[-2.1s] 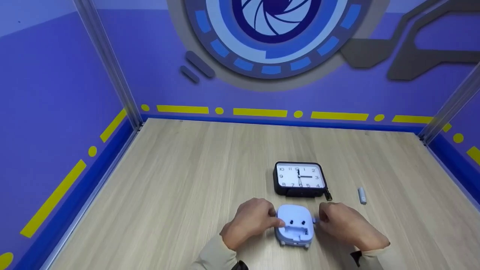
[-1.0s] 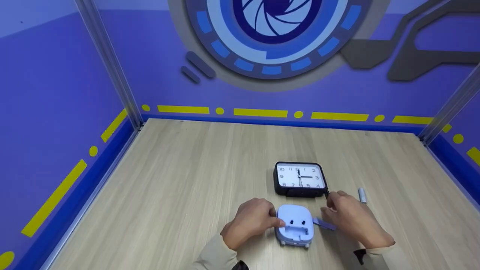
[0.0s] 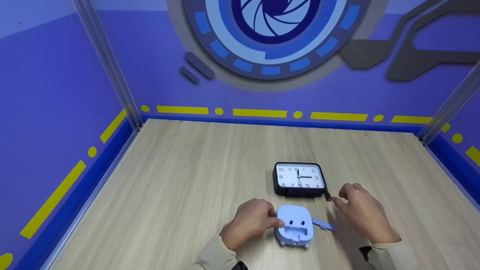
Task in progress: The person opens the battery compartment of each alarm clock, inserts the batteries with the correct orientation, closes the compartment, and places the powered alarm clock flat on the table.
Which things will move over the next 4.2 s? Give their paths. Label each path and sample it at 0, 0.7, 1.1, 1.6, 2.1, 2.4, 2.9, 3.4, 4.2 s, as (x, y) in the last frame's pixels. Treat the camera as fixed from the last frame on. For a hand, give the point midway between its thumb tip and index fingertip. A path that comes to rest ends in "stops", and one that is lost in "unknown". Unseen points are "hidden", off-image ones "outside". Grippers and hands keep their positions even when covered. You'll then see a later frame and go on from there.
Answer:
right hand: (339, 202) (345, 199) (346, 197) (348, 195) (351, 193) (352, 194) (357, 194) (360, 195) (365, 194)

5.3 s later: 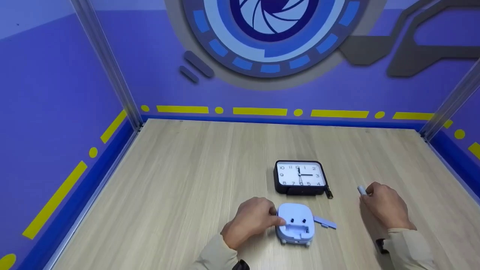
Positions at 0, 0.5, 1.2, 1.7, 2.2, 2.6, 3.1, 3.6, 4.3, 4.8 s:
light grey AA battery: (362, 192) (361, 192) (361, 193) (360, 193) (358, 192) (356, 192) (354, 192) (352, 191) (348, 191) (344, 190)
right hand: (369, 197) (369, 199) (370, 201) (368, 199) (364, 199) (362, 199) (361, 198) (359, 197) (353, 198) (349, 198)

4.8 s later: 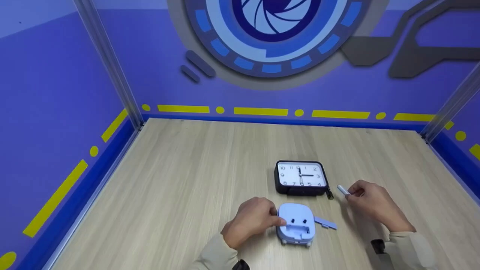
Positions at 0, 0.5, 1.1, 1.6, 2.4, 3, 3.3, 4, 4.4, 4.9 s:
light grey AA battery: (344, 191) (341, 192) (338, 195) (335, 196) (330, 200) (325, 204) (324, 205) (320, 209) stops
right hand: (349, 199) (347, 200) (344, 201) (342, 204) (338, 207) (333, 211) (332, 213) (326, 216) stops

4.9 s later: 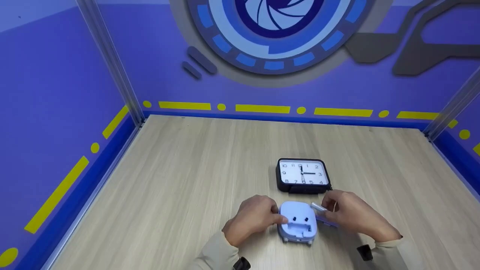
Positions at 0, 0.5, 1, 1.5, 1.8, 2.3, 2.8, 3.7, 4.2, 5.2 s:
light grey AA battery: (318, 208) (312, 214) (309, 220) (305, 226) (303, 228) (300, 227) stops
right hand: (326, 215) (319, 218) (317, 224) (312, 229) (310, 231) (307, 231) (311, 229) stops

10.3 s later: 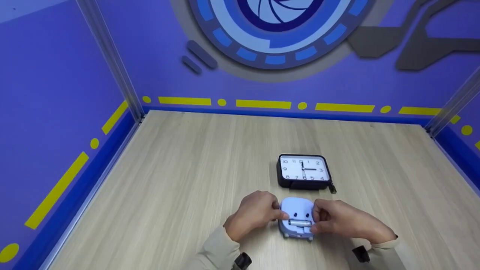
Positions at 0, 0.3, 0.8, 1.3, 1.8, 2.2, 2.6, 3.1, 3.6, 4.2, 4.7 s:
light blue battery cover: hidden (321, 214) (326, 210) (324, 212) (323, 208) (326, 206) (323, 202) (318, 198) (318, 198) (322, 201) (322, 204)
right hand: (315, 227) (329, 232) (338, 227) (334, 222) (328, 214) (331, 212) (330, 209) (326, 203) (322, 202) (326, 203) (324, 208)

